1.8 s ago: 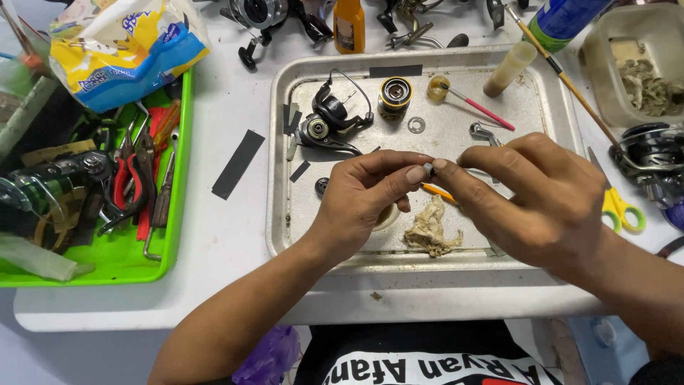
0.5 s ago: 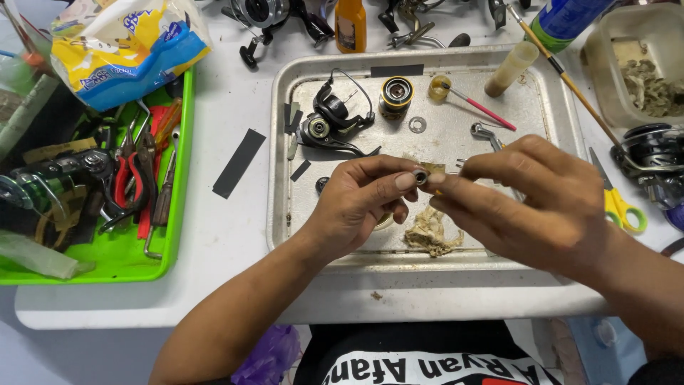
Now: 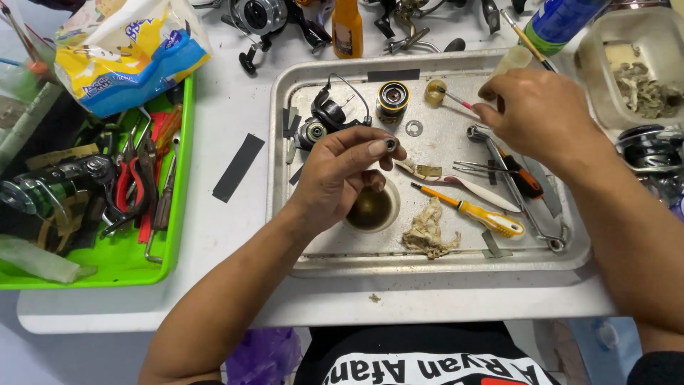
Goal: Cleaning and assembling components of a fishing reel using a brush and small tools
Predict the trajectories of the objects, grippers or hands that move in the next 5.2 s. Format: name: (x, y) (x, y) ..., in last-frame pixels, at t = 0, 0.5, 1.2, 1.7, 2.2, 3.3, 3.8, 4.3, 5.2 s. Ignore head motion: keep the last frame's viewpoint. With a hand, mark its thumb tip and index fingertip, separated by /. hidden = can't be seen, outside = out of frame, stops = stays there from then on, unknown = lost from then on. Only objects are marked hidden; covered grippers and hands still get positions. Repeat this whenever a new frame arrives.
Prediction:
small silver line roller: (391, 143) (377, 155) (369, 145) (370, 147) (372, 148) (371, 148) (378, 154) stops
pink-handled brush: (467, 105) (471, 99) (480, 56) (472, 73) (463, 78) (488, 63) (460, 154) (445, 178) (450, 181)
left hand: (383, 150)/(387, 142) (370, 158)/(377, 154) (363, 152)/(367, 142) (363, 153)/(369, 143) (363, 153)/(368, 144) (363, 152)/(369, 144) (367, 158)/(375, 148) stops
right hand: (473, 108)/(489, 100) (469, 101)/(481, 96) (464, 62)/(459, 64) (454, 79)/(448, 76) (449, 85)/(444, 79) (467, 58)/(474, 67) (431, 159)/(433, 146) (417, 174)/(414, 161) (424, 180)/(415, 165)

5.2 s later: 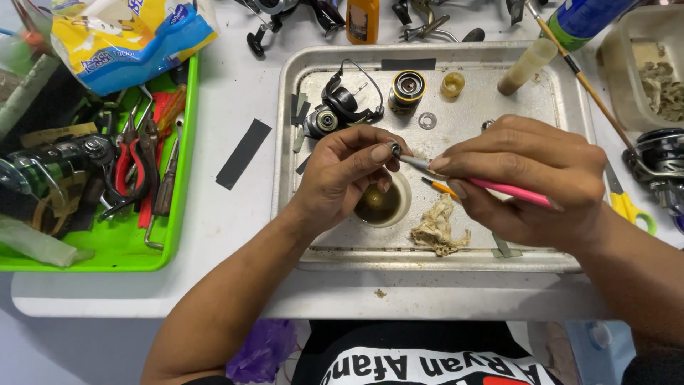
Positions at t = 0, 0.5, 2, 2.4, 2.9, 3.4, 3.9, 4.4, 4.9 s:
small silver line roller: (394, 150) (394, 149) (398, 156) (398, 155) (409, 166) (416, 174) (414, 170) (414, 168) (403, 159)
pink-handled brush: (481, 182) (486, 177) (486, 182) (510, 180) (460, 157) (459, 164) (460, 169) (459, 169) (477, 145)
left hand: (385, 153)/(393, 146) (384, 154)/(392, 146) (392, 162)/(400, 152) (390, 161)/(399, 151) (403, 174)/(409, 160) (413, 183)/(417, 171) (406, 179)/(413, 166) (407, 176)/(415, 165) (399, 168)/(406, 156)
right hand: (448, 179)/(439, 162) (460, 174)/(448, 161) (454, 177)/(446, 162) (479, 177)/(468, 160) (428, 172)/(424, 163) (425, 177)/(429, 172) (424, 180)/(427, 172) (424, 178)/(426, 171) (464, 171)/(450, 154)

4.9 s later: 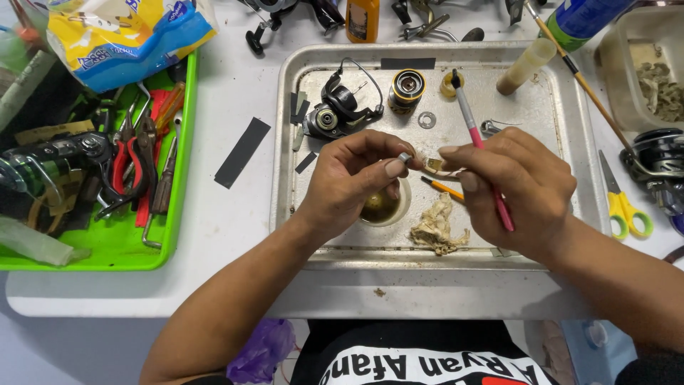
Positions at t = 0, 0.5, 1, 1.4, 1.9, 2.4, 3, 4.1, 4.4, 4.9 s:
small silver line roller: (404, 158) (429, 190) (416, 169) (410, 156) (413, 162) (408, 160) (442, 207) (430, 197) stops
pink-handled brush: (479, 144) (480, 145) (488, 167) (520, 171) (518, 175) (518, 176) (509, 162) (558, 193) (552, 193) (553, 189)
yellow screwdriver: (449, 191) (449, 191) (479, 206) (487, 194) (477, 200) (478, 199) (458, 197) (405, 188) stops
tiny dark bearing: hidden hidden hidden hidden hidden (416, 167) (435, 140) (447, 139) stops
left hand: (400, 167)/(407, 155) (428, 198)/(433, 177) (419, 179)/(418, 172) (409, 166)/(412, 154) (412, 173)/(412, 160) (408, 169)/(407, 154) (442, 216)/(445, 200) (430, 207)/(427, 191) (432, 209)/(429, 191) (433, 213)/(428, 193)
right hand: (465, 171)/(451, 153) (447, 184)/(442, 169) (462, 210)/(475, 191) (486, 206)/(498, 201) (476, 214)/(486, 207) (480, 211)/(490, 208) (448, 212)/(477, 193) (579, 211)/(525, 173) (575, 199)/(525, 173) (568, 192)/(524, 169)

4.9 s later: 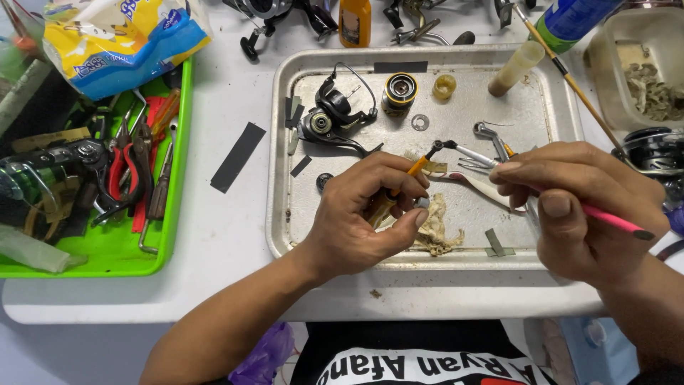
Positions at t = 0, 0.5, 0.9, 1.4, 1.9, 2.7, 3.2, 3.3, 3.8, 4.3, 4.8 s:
pink-handled brush: (540, 188) (522, 195) (505, 202) (489, 195) (492, 198) (501, 197) (499, 194) (504, 197) (513, 201) (500, 199) (503, 205)
right hand: (554, 191)/(513, 169) (535, 205)/(500, 177) (509, 208)/(482, 182) (491, 199)/(470, 183) (492, 208)/(471, 184) (503, 201)/(480, 182) (504, 196)/(478, 179) (511, 205)/(482, 181) (516, 200)/(486, 183) (503, 203)/(478, 182) (506, 209)/(481, 187)

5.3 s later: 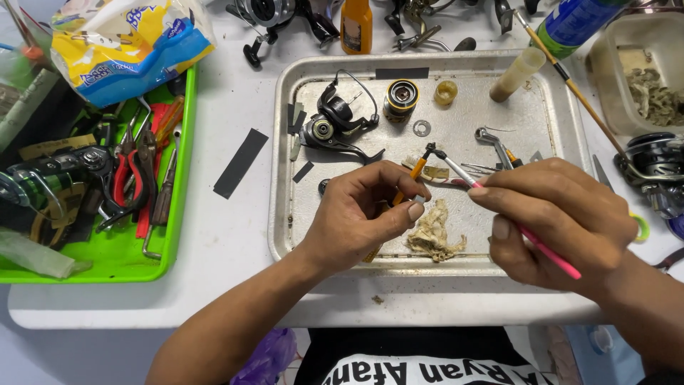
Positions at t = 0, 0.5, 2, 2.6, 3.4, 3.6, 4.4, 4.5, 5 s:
small silver line roller: (419, 200) (402, 183) (379, 158) (371, 153) (379, 149) (383, 148) (387, 152) (384, 151) (374, 145)
pink-handled brush: (500, 209) (522, 175) (479, 112) stops
yellow screwdriver: (395, 203) (382, 202) (377, 186) (432, 182) (471, 172) (478, 173) (476, 181) (472, 184) (468, 194)
tiny dark bearing: (430, 148) (412, 133) (380, 106) (420, 120) (387, 150) (391, 151) (392, 153) (389, 152) hidden
left hand: (421, 209)/(418, 198) (402, 193)/(398, 182) (373, 163)/(379, 153) (367, 156)/(371, 146) (376, 160)/(373, 143) (380, 161)/(380, 141) (396, 167)/(393, 145) (394, 165)/(391, 145) (378, 158)/(376, 139)
right hand: (504, 213)/(480, 191) (511, 185)/(494, 168) (399, 228)/(396, 220) (440, 213)/(437, 186) (505, 191)/(500, 170) (514, 192)/(510, 170) (518, 201)/(517, 180) (507, 207)/(509, 184) (504, 226)/(508, 193)

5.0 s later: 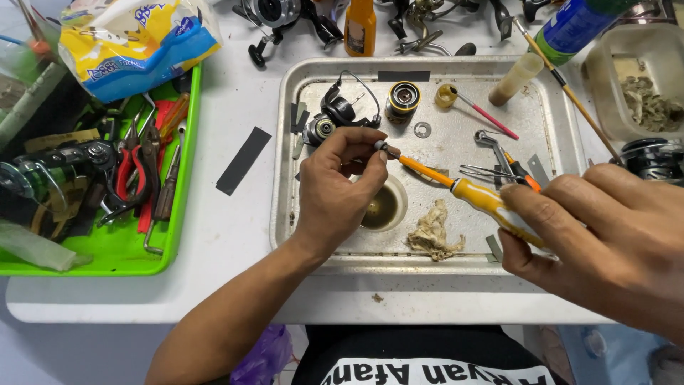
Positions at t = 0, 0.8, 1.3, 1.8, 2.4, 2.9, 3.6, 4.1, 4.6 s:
small silver line roller: (381, 145) (383, 147) (364, 137) (369, 158) (446, 188) (473, 187) (450, 138) stops
yellow screwdriver: (473, 194) (484, 191) (513, 147) (478, 195) (481, 211) stops
crumpled stained rag: (433, 233) (433, 233) (433, 233) (433, 233) (433, 233) (433, 233) (448, 244) (455, 249) (459, 240)
left hand: (384, 158)/(382, 140) (385, 157)/(387, 144) (371, 152)/(359, 134) (372, 168)/(364, 156) (439, 193)/(450, 182) (456, 195)/(468, 163) (436, 242)/(423, 242) (435, 240)/(437, 243) (452, 240)/(449, 229)
right hand: (507, 226)/(512, 194) (515, 224)/(524, 185) (524, 195)/(523, 161) (488, 222)/(493, 198) (468, 215)/(480, 170) (470, 201)/(478, 174) (456, 145)/(456, 134) (464, 172)/(469, 150) (461, 248)/(447, 229)

